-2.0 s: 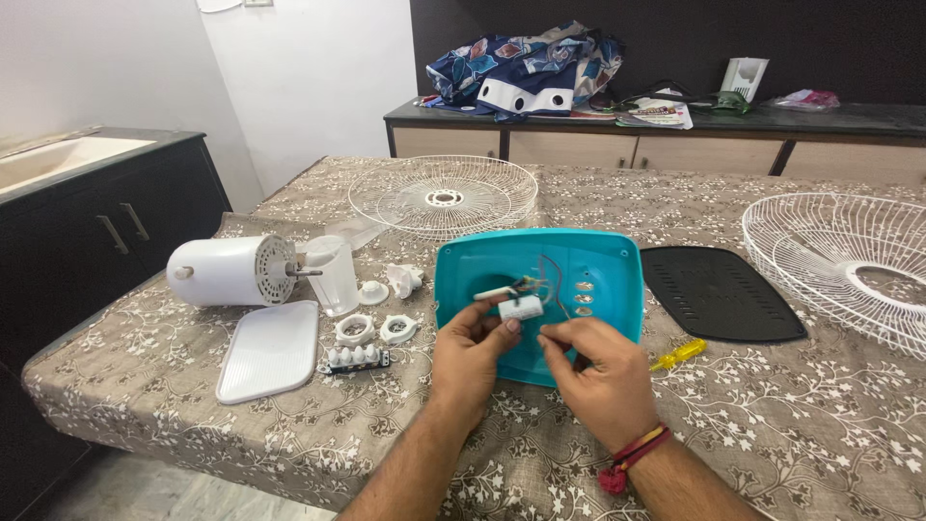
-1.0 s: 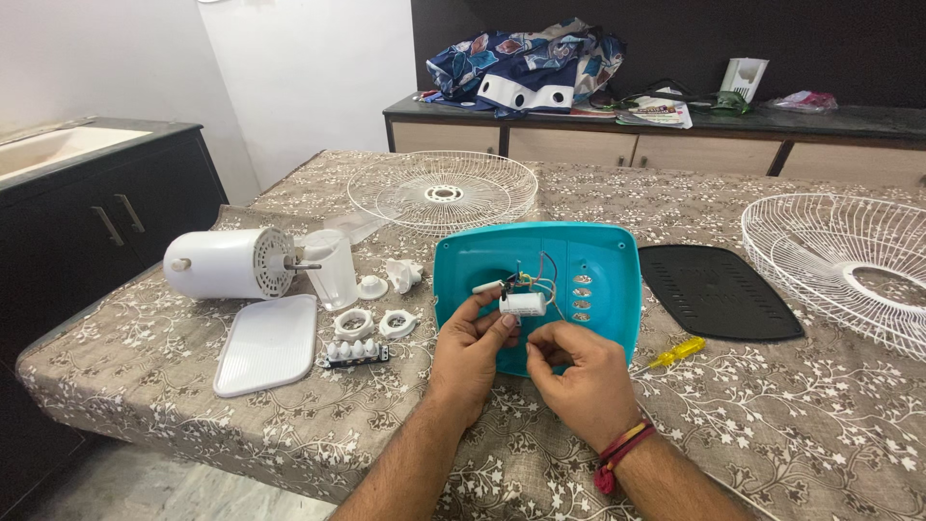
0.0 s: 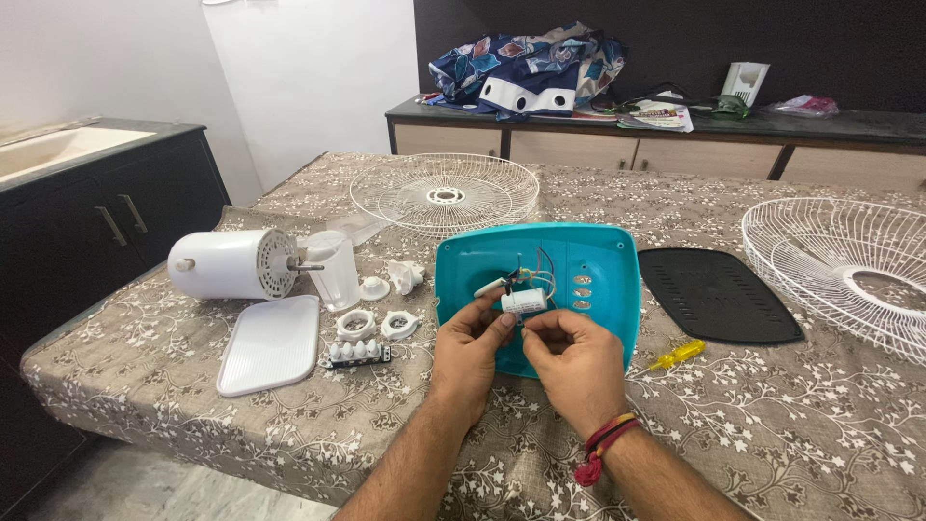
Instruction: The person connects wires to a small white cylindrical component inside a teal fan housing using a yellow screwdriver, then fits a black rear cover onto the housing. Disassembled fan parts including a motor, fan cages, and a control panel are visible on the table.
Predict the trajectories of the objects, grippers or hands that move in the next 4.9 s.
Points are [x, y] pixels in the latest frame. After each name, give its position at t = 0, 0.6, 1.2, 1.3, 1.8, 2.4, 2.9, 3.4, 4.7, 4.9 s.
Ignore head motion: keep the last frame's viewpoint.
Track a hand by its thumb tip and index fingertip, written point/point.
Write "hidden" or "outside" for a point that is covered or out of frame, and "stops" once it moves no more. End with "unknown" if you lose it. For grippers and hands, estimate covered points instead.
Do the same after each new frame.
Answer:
right hand: [527, 336]/[528, 331] [526, 336]/[561, 319] [526, 333]/[559, 309] [524, 333]/[557, 309] [527, 330]/[550, 311] [528, 329]/[528, 322] stops

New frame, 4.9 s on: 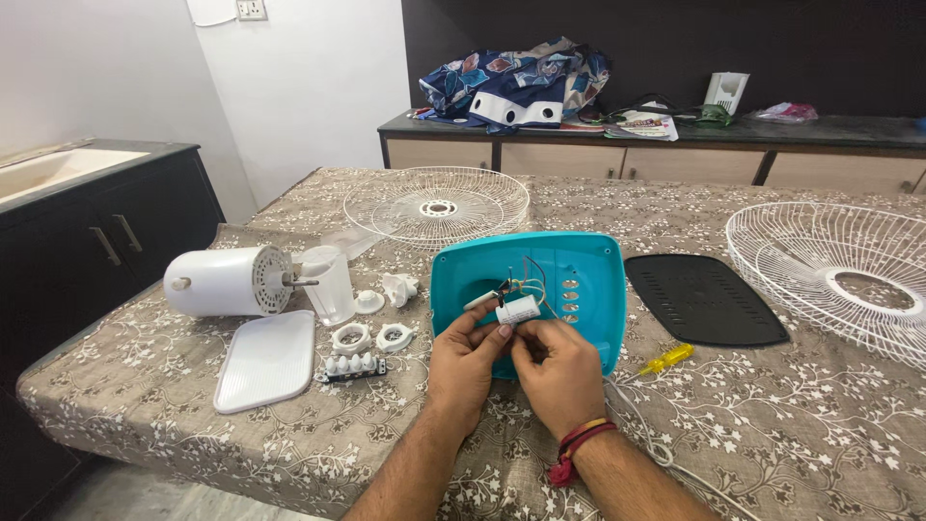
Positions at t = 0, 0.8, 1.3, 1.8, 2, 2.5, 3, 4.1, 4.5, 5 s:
yellow screwdriver: [663, 360] [663, 360] [663, 360] [663, 360] [663, 360] [663, 360] [663, 360] [581, 343] [553, 338] [560, 355]
left hand: [506, 327]/[502, 300] [507, 331]/[501, 304] [506, 330]/[501, 301] [508, 330]/[502, 303] [505, 331]/[503, 311] [505, 332]/[504, 313] [514, 332]/[509, 315] [513, 331]/[505, 319] [510, 331]/[493, 325] [512, 331]/[494, 340]
right hand: [516, 340]/[521, 333] [515, 340]/[523, 337] [517, 340]/[520, 331] [517, 340]/[523, 337] [517, 339]/[524, 334] [521, 337]/[525, 335] [548, 348]/[540, 353] [610, 355]/[607, 357] [547, 337]/[543, 333] [551, 356]/[552, 342]

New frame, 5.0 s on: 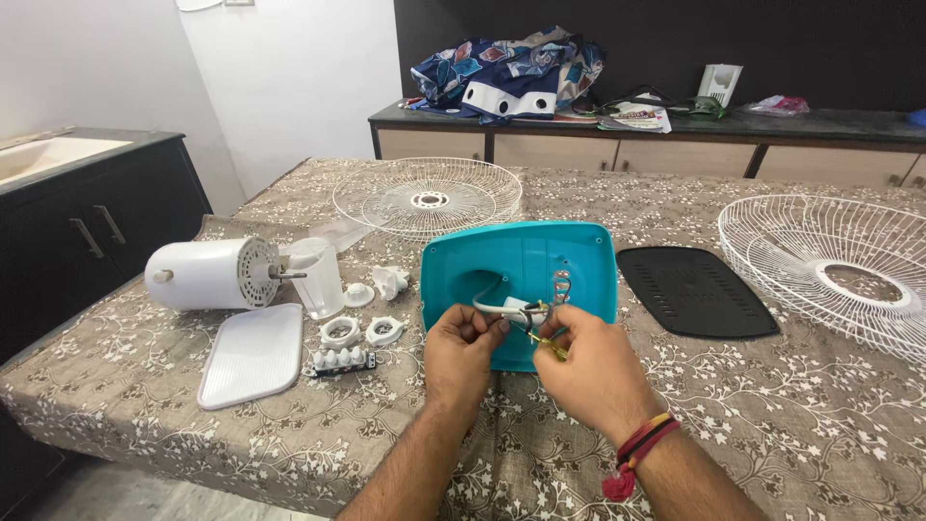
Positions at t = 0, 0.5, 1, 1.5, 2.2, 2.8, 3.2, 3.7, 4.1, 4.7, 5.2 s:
yellow screwdriver: [553, 347] [552, 349] [534, 341] [532, 348] [521, 349] [517, 362] [520, 363] [518, 354] [526, 367] [529, 379] [532, 350]
left hand: [504, 324]/[486, 332] [503, 326]/[488, 333] [500, 324]/[488, 330] [500, 328]/[487, 315] [496, 307]/[502, 306] [489, 330]/[501, 305] [490, 324]/[502, 304] [487, 320]/[505, 309] [486, 322]/[504, 310] [497, 330]/[504, 311] [499, 320]/[502, 312]
right hand: [544, 349]/[545, 335] [540, 350]/[540, 344] [534, 346]/[529, 344] [530, 351]/[530, 338] [523, 340]/[522, 344] [514, 342]/[514, 350] [512, 335]/[513, 346] [518, 338]/[508, 342] [514, 339]/[513, 341] [519, 352]/[520, 343] [531, 304]/[526, 300]

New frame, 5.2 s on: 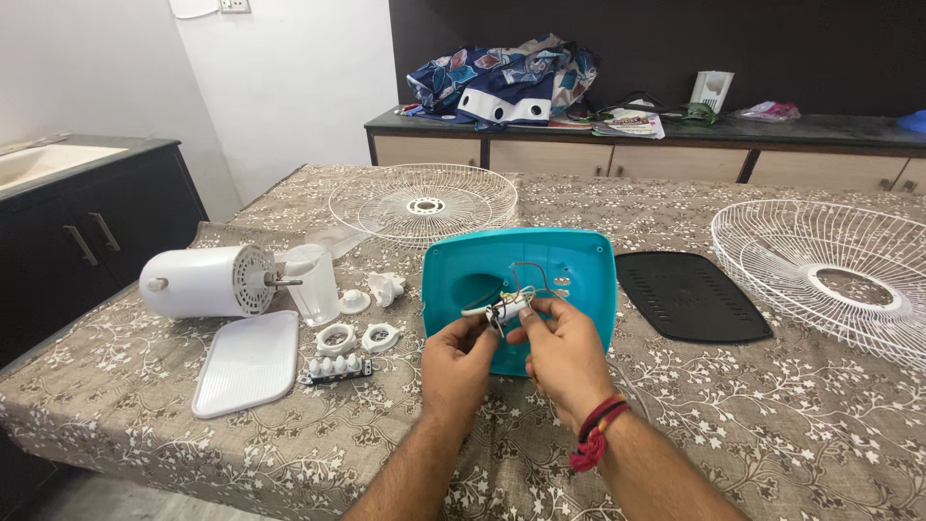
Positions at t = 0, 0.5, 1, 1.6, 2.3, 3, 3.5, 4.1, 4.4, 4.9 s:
yellow screwdriver: [526, 357] [529, 328] [521, 368] [515, 362] [490, 378] [510, 377] [507, 380] [517, 365] [521, 367] [515, 361]
left hand: [492, 327]/[496, 319] [485, 314]/[490, 309] [485, 317]/[490, 311] [486, 318]/[491, 312] [484, 313]/[493, 313] stops
right hand: [524, 311]/[520, 307] [519, 343]/[507, 334] [522, 372]/[517, 375] [516, 368]/[506, 376] [488, 349]/[497, 362] [507, 352]/[496, 358] [500, 347]/[501, 359] [515, 345]/[501, 349] [512, 345]/[515, 349] [511, 340]/[507, 345]

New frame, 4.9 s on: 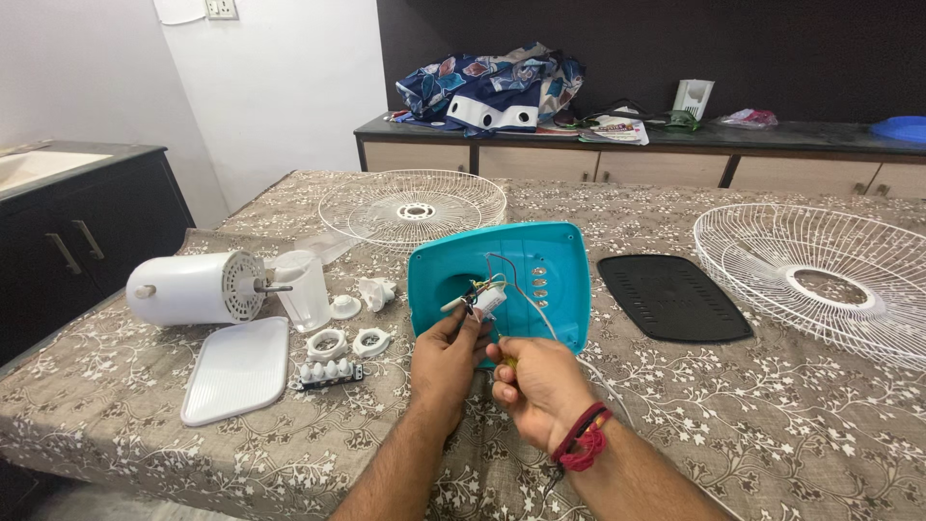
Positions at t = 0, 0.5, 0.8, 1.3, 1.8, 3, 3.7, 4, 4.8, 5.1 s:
yellow screwdriver: [508, 360] [509, 361] [505, 357] [514, 362] [510, 353] [513, 363] [511, 372] [525, 363] [518, 342] [520, 336]
right hand: [504, 340]/[500, 345] [498, 341]/[501, 348] [502, 339]/[496, 346] [499, 337]/[503, 338] [502, 329]/[496, 331] [497, 332]/[501, 333] [502, 334]/[494, 336] [509, 338]/[508, 341] [517, 352]/[520, 327] [517, 350]/[516, 336]

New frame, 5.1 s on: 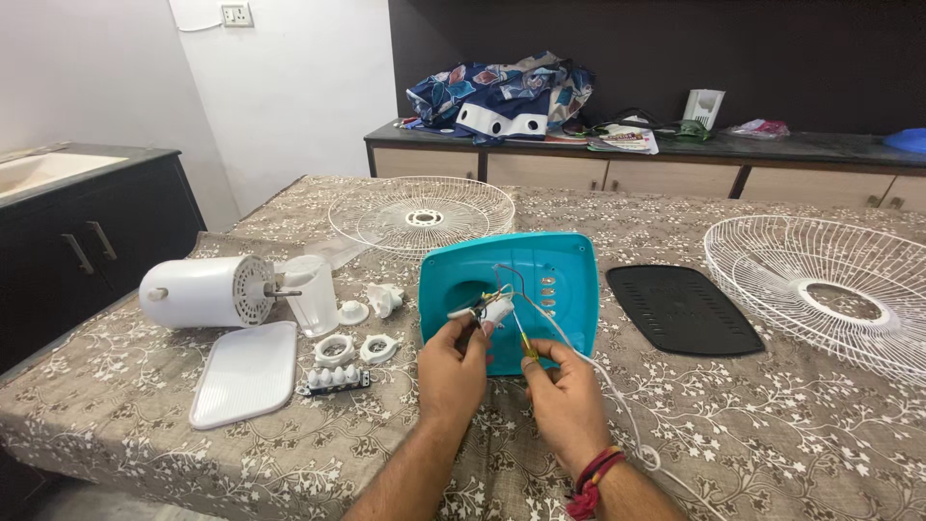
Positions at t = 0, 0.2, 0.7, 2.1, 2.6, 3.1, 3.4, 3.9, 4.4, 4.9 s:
teal fan base housing: [508, 304] [509, 306] [509, 306] [482, 326] [474, 321] [474, 321] [474, 321] [476, 321] [472, 316] [469, 314]
white cylindrical capacitor with wires: [496, 311] [500, 314] [502, 313] [485, 333] [473, 332] stops
yellow screwdriver: [528, 349] [535, 350] [519, 332] hidden [499, 353] [518, 390] [520, 395] [521, 398] [499, 375] [497, 375]
left hand: [484, 327]/[482, 318] [487, 328]/[478, 316] [455, 342]/[446, 345] [467, 382]/[457, 334] [465, 348]/[468, 342] [463, 345]/[468, 340] [464, 344]/[472, 346] [466, 345]/[476, 351] [466, 348]/[474, 345] [465, 345]/[473, 338]
right hand: [525, 362]/[523, 348] [515, 347]/[520, 335] [496, 324]/[496, 325] [488, 346]/[477, 354] [504, 357]/[494, 365] [511, 395]/[518, 389] [511, 399]/[514, 380] [511, 397]/[513, 386] [499, 391]/[512, 378] [494, 385]/[514, 377]

